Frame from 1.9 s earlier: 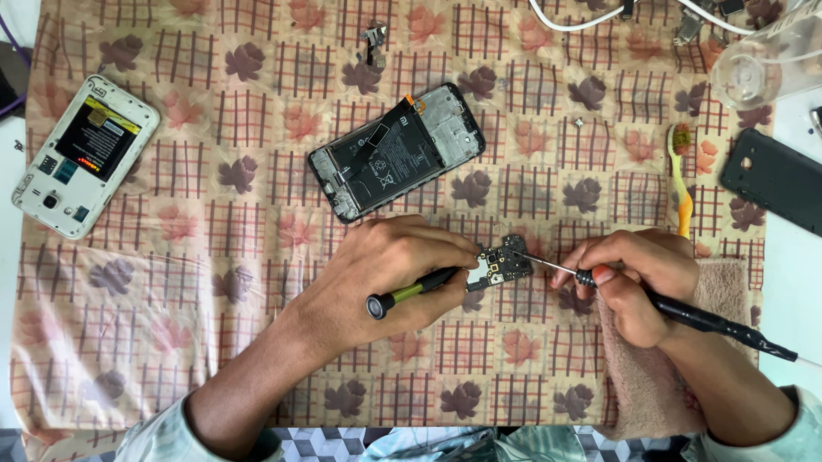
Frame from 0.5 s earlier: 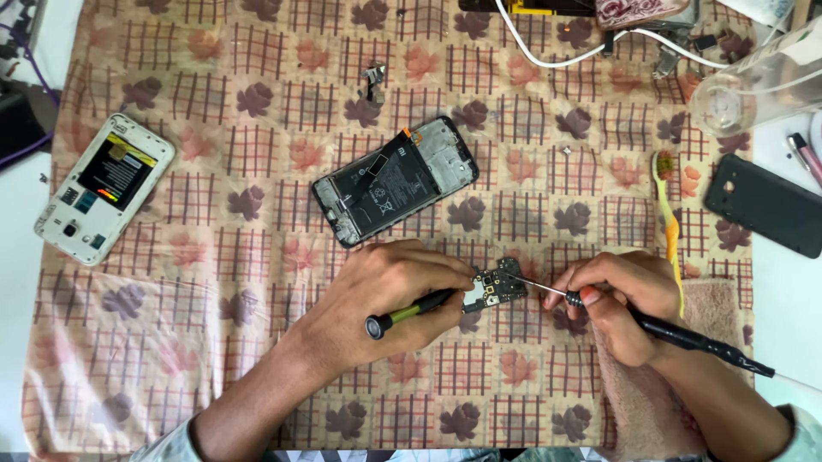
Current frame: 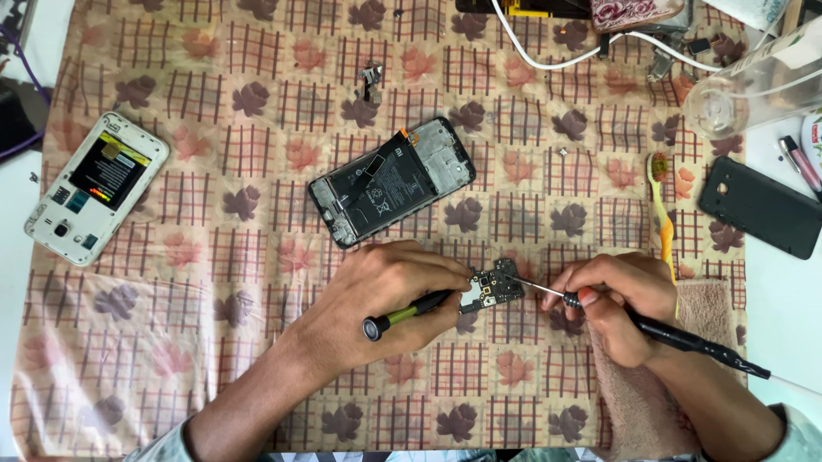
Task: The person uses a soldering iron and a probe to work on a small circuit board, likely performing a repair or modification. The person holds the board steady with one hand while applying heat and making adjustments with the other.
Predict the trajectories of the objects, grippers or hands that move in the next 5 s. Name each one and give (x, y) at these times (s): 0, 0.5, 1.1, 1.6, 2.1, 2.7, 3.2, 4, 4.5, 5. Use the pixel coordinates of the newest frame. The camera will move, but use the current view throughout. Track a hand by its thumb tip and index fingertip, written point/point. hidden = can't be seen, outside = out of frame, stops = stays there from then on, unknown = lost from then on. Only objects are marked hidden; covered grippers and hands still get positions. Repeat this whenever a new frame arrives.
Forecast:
black soldering iron: (643, 325) (648, 325) (651, 324) (652, 322) (658, 322) (651, 321) (663, 320) (647, 321) (654, 301) (621, 305)
green and black precision screwdriver: (405, 313) (406, 314) (405, 313) (406, 313) (405, 312) (404, 313) (407, 313) (401, 303) (399, 293) (396, 287)
small phone circuit board: (491, 286) (491, 286) (489, 286) (490, 285) (490, 286) (489, 285) (489, 286) (486, 262) (478, 259) (474, 261)
left hand: (451, 314)/(460, 294) (450, 315)/(461, 293) (451, 314)/(461, 292) (449, 313)/(458, 293) (448, 314)/(458, 292) (450, 312)/(459, 290) (451, 313)/(460, 290) (443, 288)/(459, 268) (441, 284)/(459, 260) (441, 277)/(456, 255)
right hand: (585, 281)/(573, 292) (595, 281)/(579, 290) (598, 283)/(579, 287) (598, 278)/(577, 284) (605, 279)/(586, 283) (600, 277)/(578, 282) (596, 270)/(582, 291) (587, 268)/(578, 274) (597, 256)/(584, 271) (559, 272)/(564, 263)

